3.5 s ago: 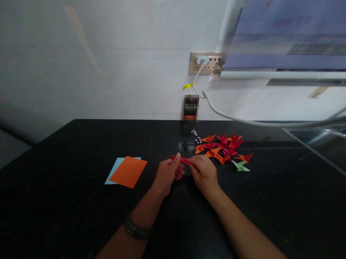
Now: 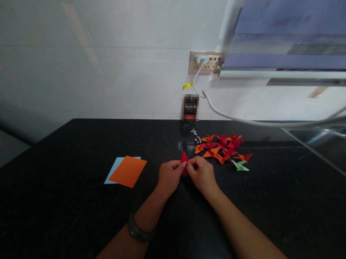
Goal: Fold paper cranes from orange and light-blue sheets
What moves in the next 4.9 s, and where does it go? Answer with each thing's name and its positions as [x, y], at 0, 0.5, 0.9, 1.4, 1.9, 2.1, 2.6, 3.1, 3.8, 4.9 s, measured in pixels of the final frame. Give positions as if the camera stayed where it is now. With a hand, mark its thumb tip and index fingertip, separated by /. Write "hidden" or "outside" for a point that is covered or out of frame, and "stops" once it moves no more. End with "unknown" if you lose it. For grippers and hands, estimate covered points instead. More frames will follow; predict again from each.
left hand: [186, 163]/[188, 168] [184, 161]/[185, 163] [184, 162]/[186, 170] [185, 161]/[186, 160] [185, 162]/[185, 161] [185, 162]/[185, 160] [184, 162]/[184, 160] [185, 163]/[186, 163] stops
right hand: [189, 163]/[189, 167] [186, 160]/[187, 162] [187, 162]/[187, 166] [189, 161]/[188, 166] [189, 161]/[188, 161] [189, 162]/[187, 161] [187, 163]/[187, 163] [191, 162]/[188, 163] [189, 163]/[184, 162] [188, 162]/[184, 164]

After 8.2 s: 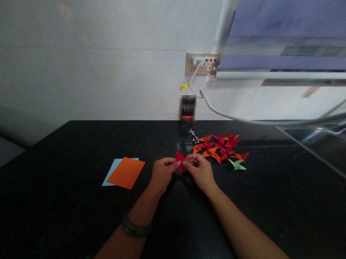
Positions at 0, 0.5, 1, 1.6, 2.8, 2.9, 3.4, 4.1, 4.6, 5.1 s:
left hand: [181, 163]/[181, 161] [181, 162]/[181, 161] [183, 163]/[184, 163] [184, 166]/[185, 167] [181, 161]/[179, 168] [180, 161]/[178, 166] [185, 167]/[186, 168] [183, 167]/[181, 167] [181, 162]/[184, 165] [185, 169]/[188, 167]
right hand: [184, 162]/[187, 160] [183, 163]/[184, 161] [184, 162]/[184, 165] [184, 163]/[186, 166] [179, 169]/[180, 176] [178, 170]/[180, 177] [184, 163]/[186, 162] [182, 169]/[179, 169] [185, 168]/[180, 170] [185, 161]/[190, 166]

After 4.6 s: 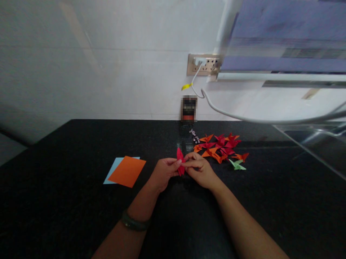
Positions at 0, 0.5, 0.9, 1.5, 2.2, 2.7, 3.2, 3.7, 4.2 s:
red paper crane: [181, 162] [188, 163] [188, 165] [185, 159] [184, 165] [184, 166] [183, 168] [181, 165] [185, 161]
left hand: [182, 161]/[185, 165] [186, 168]/[188, 166] [186, 165]/[189, 168] [184, 162]/[187, 162] [183, 160]/[186, 159] [184, 163]/[185, 162] [182, 162]/[183, 168] [181, 161]/[180, 159] [185, 162]/[187, 160]
right hand: [186, 167]/[181, 169] [186, 160]/[191, 165] [190, 154]/[191, 162] [185, 162]/[183, 154] [186, 162]/[185, 157] [185, 161]/[183, 158] [185, 161]/[187, 171] [184, 163]/[181, 160] [188, 158]/[188, 162]

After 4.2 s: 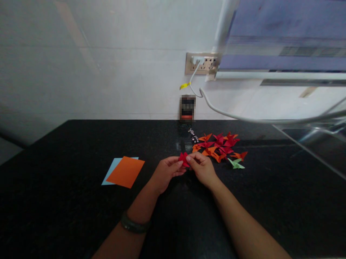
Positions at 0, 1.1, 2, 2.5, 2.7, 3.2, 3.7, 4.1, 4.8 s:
red paper crane: [184, 160] [180, 167] [179, 170] [179, 169] [179, 167] [178, 166] [184, 164] [186, 162] [187, 161]
left hand: [184, 162]/[186, 160] [183, 162]/[185, 165] [183, 161]/[184, 170] [183, 161]/[184, 169] [183, 161]/[184, 166] [182, 161]/[181, 167] [186, 166]/[178, 155] [185, 164]/[183, 170] [186, 166]/[183, 168]
right hand: [187, 158]/[187, 162] [184, 161]/[183, 162] [184, 165]/[182, 166] [188, 166]/[185, 169] [187, 166]/[183, 168] [186, 166]/[185, 165] [188, 156]/[188, 161] [193, 154]/[195, 157] [194, 155]/[195, 157]

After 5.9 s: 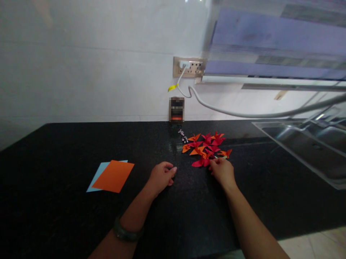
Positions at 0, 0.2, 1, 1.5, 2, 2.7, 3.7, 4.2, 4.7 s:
orange paper sheet: [114, 176] [114, 176] [116, 174] [117, 177] [164, 160] [160, 170] [170, 162] [170, 164] [172, 161]
left hand: [177, 169]/[174, 168] [177, 169]/[175, 168] [124, 178]/[112, 174] [111, 180]/[104, 179] [160, 155]/[161, 160] [160, 160]/[165, 158] [169, 165]/[168, 161] [170, 165]/[170, 165] [174, 167]/[173, 163]
right hand: [211, 161]/[211, 165] [210, 160]/[213, 166] [156, 166]/[160, 170] [156, 171]/[161, 175] [169, 151]/[168, 151] [177, 182]/[172, 179] [178, 164]/[180, 155] [179, 164]/[173, 161] [180, 161]/[176, 164]

